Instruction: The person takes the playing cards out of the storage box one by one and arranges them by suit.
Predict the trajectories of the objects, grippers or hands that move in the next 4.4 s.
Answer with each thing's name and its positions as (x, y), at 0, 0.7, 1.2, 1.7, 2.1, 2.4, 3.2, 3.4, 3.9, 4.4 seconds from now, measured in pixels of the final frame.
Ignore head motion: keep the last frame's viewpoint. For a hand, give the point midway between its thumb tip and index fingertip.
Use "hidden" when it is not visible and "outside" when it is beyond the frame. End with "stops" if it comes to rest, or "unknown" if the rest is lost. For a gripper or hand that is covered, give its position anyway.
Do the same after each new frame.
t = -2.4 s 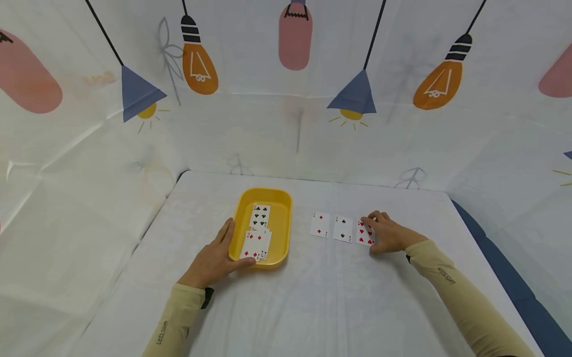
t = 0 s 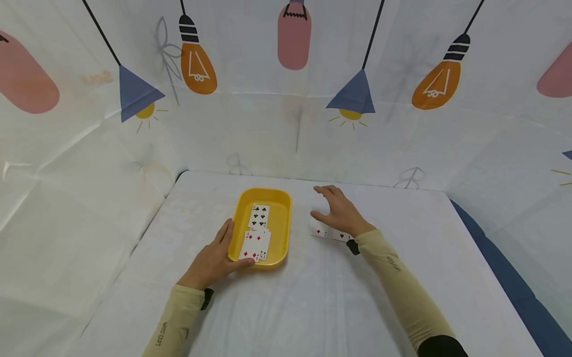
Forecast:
right hand: (314, 202) (296, 204) (284, 207) (273, 211) (267, 212) (265, 213) (264, 215) stops

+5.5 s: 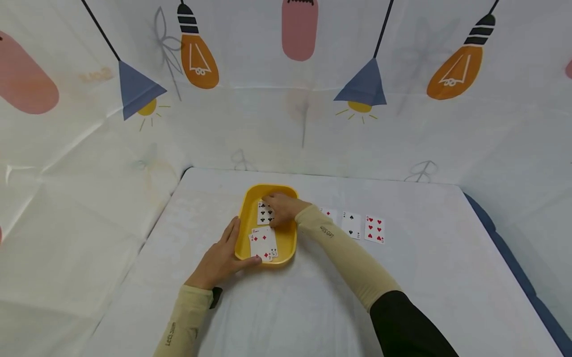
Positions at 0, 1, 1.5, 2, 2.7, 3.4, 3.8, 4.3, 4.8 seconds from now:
six of clubs card: (265, 213) (265, 213) (265, 214) (267, 210) (276, 206) (296, 206) (320, 211) (356, 223) (382, 228)
right hand: (265, 213) (264, 213) (263, 212) (264, 210) (273, 208) (293, 206) (318, 212) (357, 223) (383, 230)

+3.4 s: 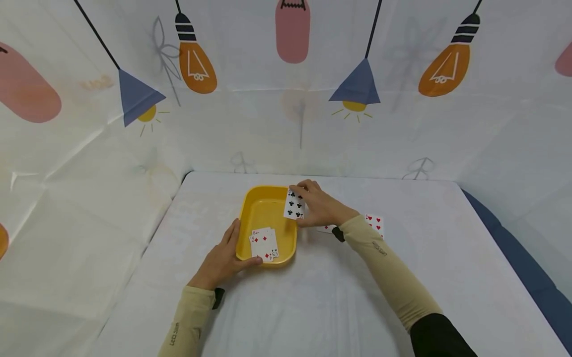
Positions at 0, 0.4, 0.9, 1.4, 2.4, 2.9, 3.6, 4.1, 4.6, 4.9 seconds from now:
six of clubs card: (295, 204) (319, 208) (354, 219) (380, 223) (398, 230) stops
right hand: (293, 205) (317, 210) (355, 220) (381, 225) (398, 234) (394, 226) (359, 220) (338, 219) (317, 220) (304, 222)

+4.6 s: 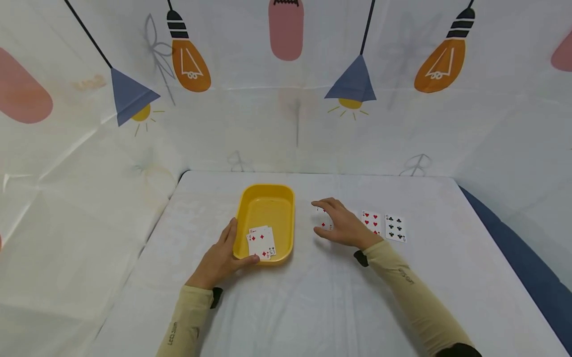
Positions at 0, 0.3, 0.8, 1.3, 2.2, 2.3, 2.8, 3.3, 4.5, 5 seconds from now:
four of diamonds card: (258, 246) (258, 246) (258, 246) (258, 246) (258, 245) (258, 245) (258, 245) (259, 243) (263, 232) (275, 227)
right hand: (314, 218) (301, 221) (275, 227) (264, 234) (255, 245) (255, 244) (255, 245) (256, 246) (260, 237) (272, 231)

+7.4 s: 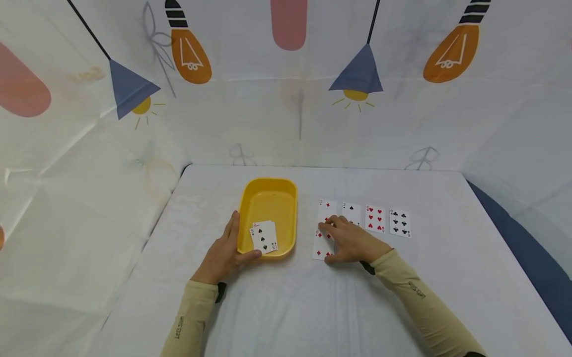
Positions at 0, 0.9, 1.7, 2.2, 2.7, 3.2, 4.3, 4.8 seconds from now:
three of spades card: (262, 239) (262, 239) (262, 239) (262, 239) (261, 239) (261, 239) (264, 229) (269, 227)
right hand: (324, 245) (298, 221) (263, 234) (259, 241) (257, 242) (258, 243) (258, 234) (263, 232)

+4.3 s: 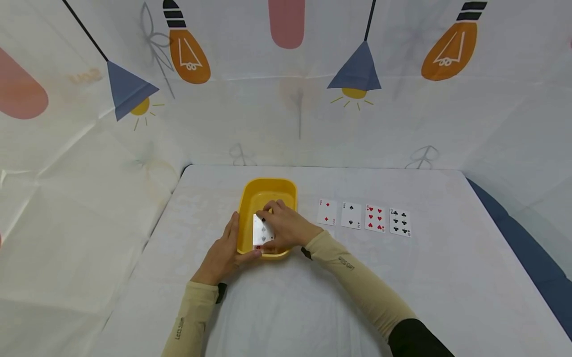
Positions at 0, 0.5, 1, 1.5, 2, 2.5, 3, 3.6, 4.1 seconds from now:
three of spades card: (264, 229) (269, 227) (280, 223) (298, 225) (321, 232) (340, 239) (351, 246) stops
right hand: (258, 233) (263, 231) (276, 227) (294, 228) (319, 235) (339, 242) (350, 249) (351, 250) (338, 238)

